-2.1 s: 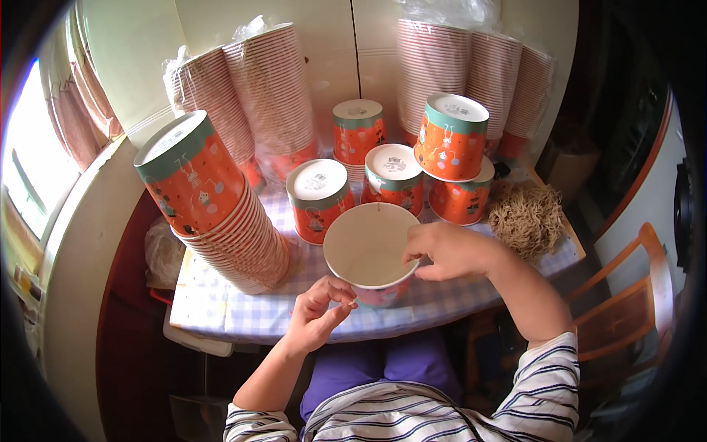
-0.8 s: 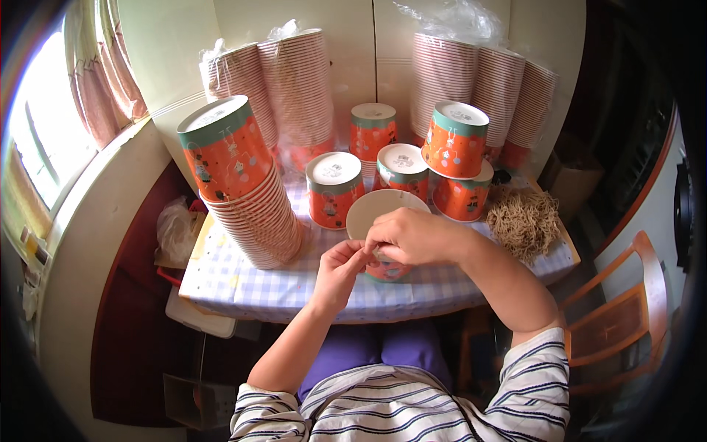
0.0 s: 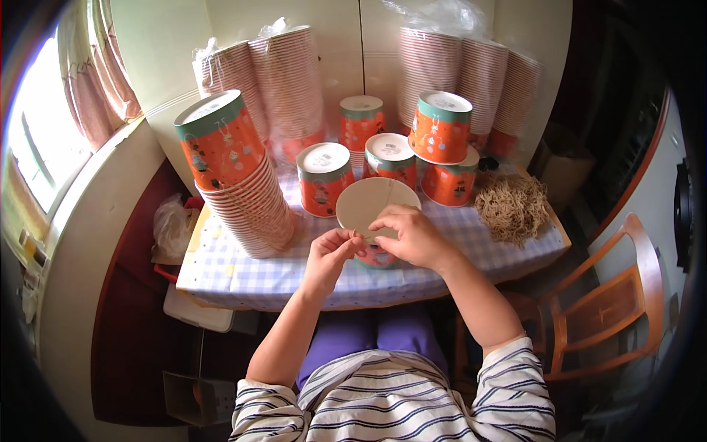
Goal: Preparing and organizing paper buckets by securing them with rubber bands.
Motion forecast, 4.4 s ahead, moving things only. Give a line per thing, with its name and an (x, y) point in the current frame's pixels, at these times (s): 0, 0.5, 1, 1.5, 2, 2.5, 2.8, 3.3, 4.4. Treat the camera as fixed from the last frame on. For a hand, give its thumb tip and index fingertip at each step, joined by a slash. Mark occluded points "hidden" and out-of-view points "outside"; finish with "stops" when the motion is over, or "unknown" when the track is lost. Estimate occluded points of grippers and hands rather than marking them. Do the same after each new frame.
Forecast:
orange paper bucket with white inside: (377, 219) (378, 216) (374, 216) (355, 214) stops
brown twine handle string: (368, 235) (362, 238) (362, 247) (348, 246) (351, 246) (358, 245) (359, 245) (344, 246) (351, 247)
left hand: (356, 239)/(361, 239) (355, 252)/(353, 247) (353, 260)/(352, 257) (353, 260)/(352, 258) (355, 264)/(352, 258) (357, 265)/(357, 257) (357, 267)/(357, 259) (344, 258)/(346, 258) (365, 265)/(359, 256)
right hand: (380, 238)/(376, 229) (375, 257)/(380, 256) (368, 259)/(368, 253) (371, 258)/(362, 255) (374, 254)/(365, 255) (368, 257)/(360, 255) (373, 255)/(364, 256) (375, 254)/(367, 255) (368, 262)/(359, 260)

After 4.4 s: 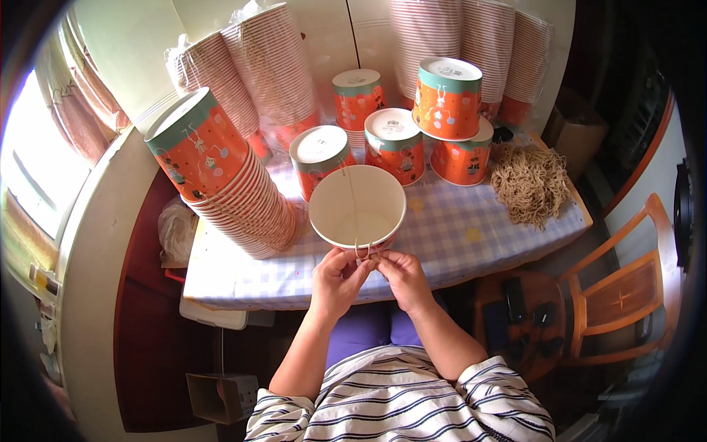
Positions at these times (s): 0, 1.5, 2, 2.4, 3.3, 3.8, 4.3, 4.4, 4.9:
brown twine handle string: (356, 243) (355, 242) (356, 240) (355, 241) (350, 243) (346, 246) (350, 249) (353, 248) (329, 248)
left hand: (371, 263)/(365, 252) (366, 259)/(363, 258) (360, 253)/(363, 254) (361, 256)/(363, 255) (353, 259)/(354, 261) (355, 269)/(353, 269) (358, 278)/(356, 281) (361, 280)/(357, 283) (332, 274)/(329, 277)
right hand: (375, 259)/(365, 257) (379, 253)/(373, 258) (376, 252)/(369, 257) (373, 260)/(368, 258) (372, 258)/(370, 259) (372, 270)/(366, 270) (366, 270)/(362, 269) (371, 262)/(364, 264) (373, 257)/(369, 259)

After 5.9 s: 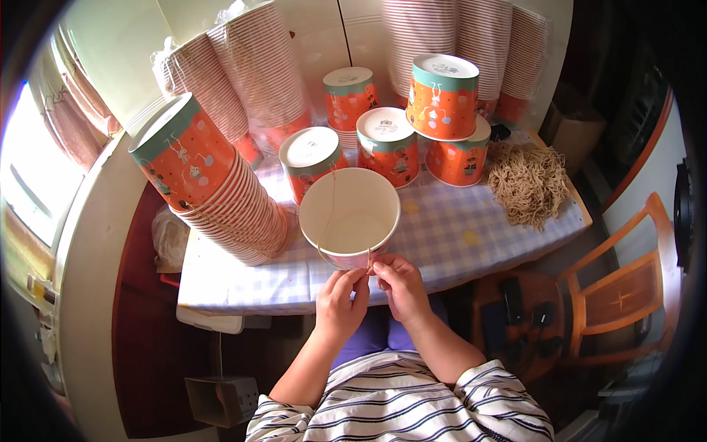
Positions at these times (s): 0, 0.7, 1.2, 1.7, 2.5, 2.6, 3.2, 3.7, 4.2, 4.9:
brown twine handle string: (323, 254) (322, 253) (321, 250) (321, 249) (329, 229) (345, 217) (385, 252) (383, 258) (377, 259) hidden
left hand: (363, 280)/(363, 269) (363, 280)/(365, 272) (365, 282)/(367, 271) (365, 281)/(368, 270) (316, 262)/(319, 238) (323, 264)/(327, 240) (330, 264)/(336, 241) (346, 265)/(352, 248) (365, 264)/(369, 252) (370, 263)/(374, 245)
right hand: (376, 262)/(371, 262) (370, 264)/(367, 260) (374, 257)/(370, 257) (372, 255)/(369, 257) (347, 226)/(334, 220) (358, 214)/(349, 213) (433, 216)/(430, 212) (417, 259)/(414, 248) (381, 264)/(385, 260) (375, 267)/(376, 263)

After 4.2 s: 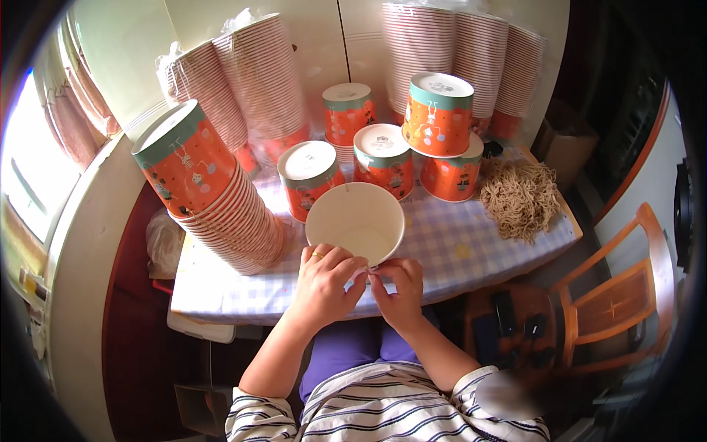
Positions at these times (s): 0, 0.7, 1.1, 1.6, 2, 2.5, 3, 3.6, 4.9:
orange paper bucket with white inside: (356, 227) (356, 227) (356, 225) (357, 225) (357, 225) (357, 226) (356, 224) (358, 241) (353, 235)
left hand: (360, 275)/(364, 262) (365, 274)/(369, 257) (367, 280)/(381, 252) (365, 278)/(378, 253) (364, 273)/(376, 257) (367, 272)/(376, 254) (366, 274)/(377, 254) (310, 248)/(315, 224) (360, 285)/(364, 276)
right hand: (375, 276)/(379, 271) (370, 279)/(370, 275) (366, 282)/(367, 277) (371, 278)/(371, 275) (370, 280)/(371, 277) (368, 279)/(370, 274) (369, 277)/(370, 273) (412, 250)/(413, 245) (364, 287)/(373, 285)

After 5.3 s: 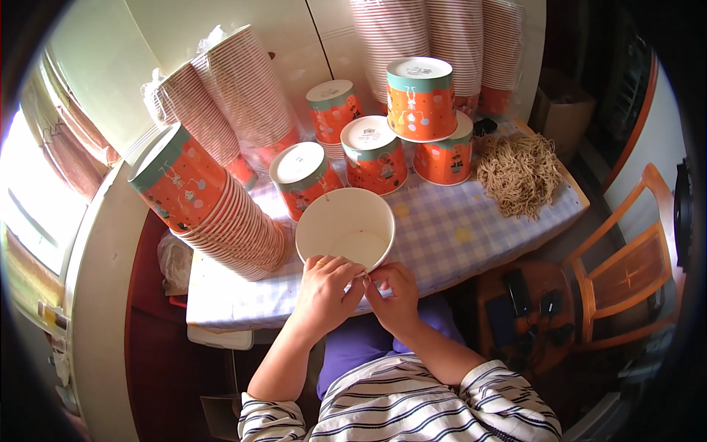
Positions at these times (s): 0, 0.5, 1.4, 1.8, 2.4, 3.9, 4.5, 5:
orange paper bucket with white inside: (345, 232) (345, 230) (345, 230) (345, 229) (360, 236) (348, 215) stops
left hand: (360, 280)/(362, 270) (358, 276)/(361, 268) (365, 274)/(363, 268) (365, 272)/(362, 268) (315, 263)/(316, 237) (352, 260)/(364, 241) (355, 259)/(371, 238) (361, 261)/(368, 238)
right hand: (365, 281)/(373, 277) (366, 278)/(373, 274) (368, 276)/(374, 273) (369, 275)/(374, 273) (414, 244)/(422, 230) (366, 263)/(372, 255) stops

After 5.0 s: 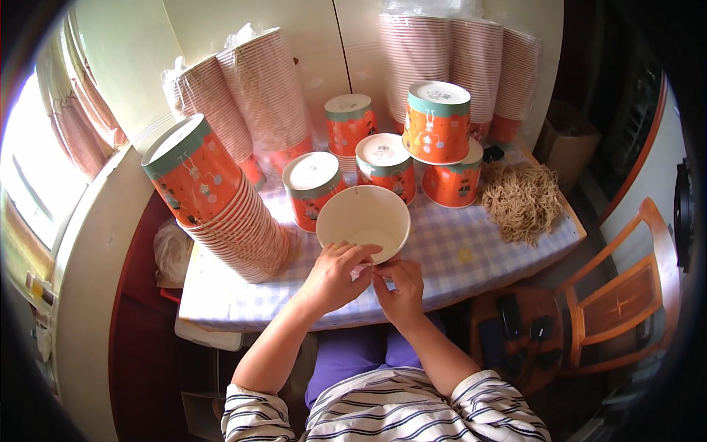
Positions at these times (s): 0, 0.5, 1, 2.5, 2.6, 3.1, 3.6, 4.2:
orange paper bucket with white inside: (363, 225) (363, 225) (364, 224) (357, 236) (351, 228) (169, 98) (182, 163) (188, 170)
brown twine handle string: hidden hidden hidden hidden hidden (178, 149) (193, 202) (206, 213)
left hand: (368, 272)/(377, 251) (371, 270)/(380, 253) (373, 273)/(379, 253) (329, 294)/(336, 293) (321, 290)/(322, 284) (349, 264)/(349, 253) (356, 271)/(358, 262) (356, 272)/(358, 262)
right hand: (373, 274)/(378, 273) (373, 274)/(378, 273) (375, 274)/(380, 273) (425, 241)/(417, 233) (424, 231)/(422, 222) (245, 67)/(238, 52) (200, 95)/(198, 100) (207, 109)/(204, 115)

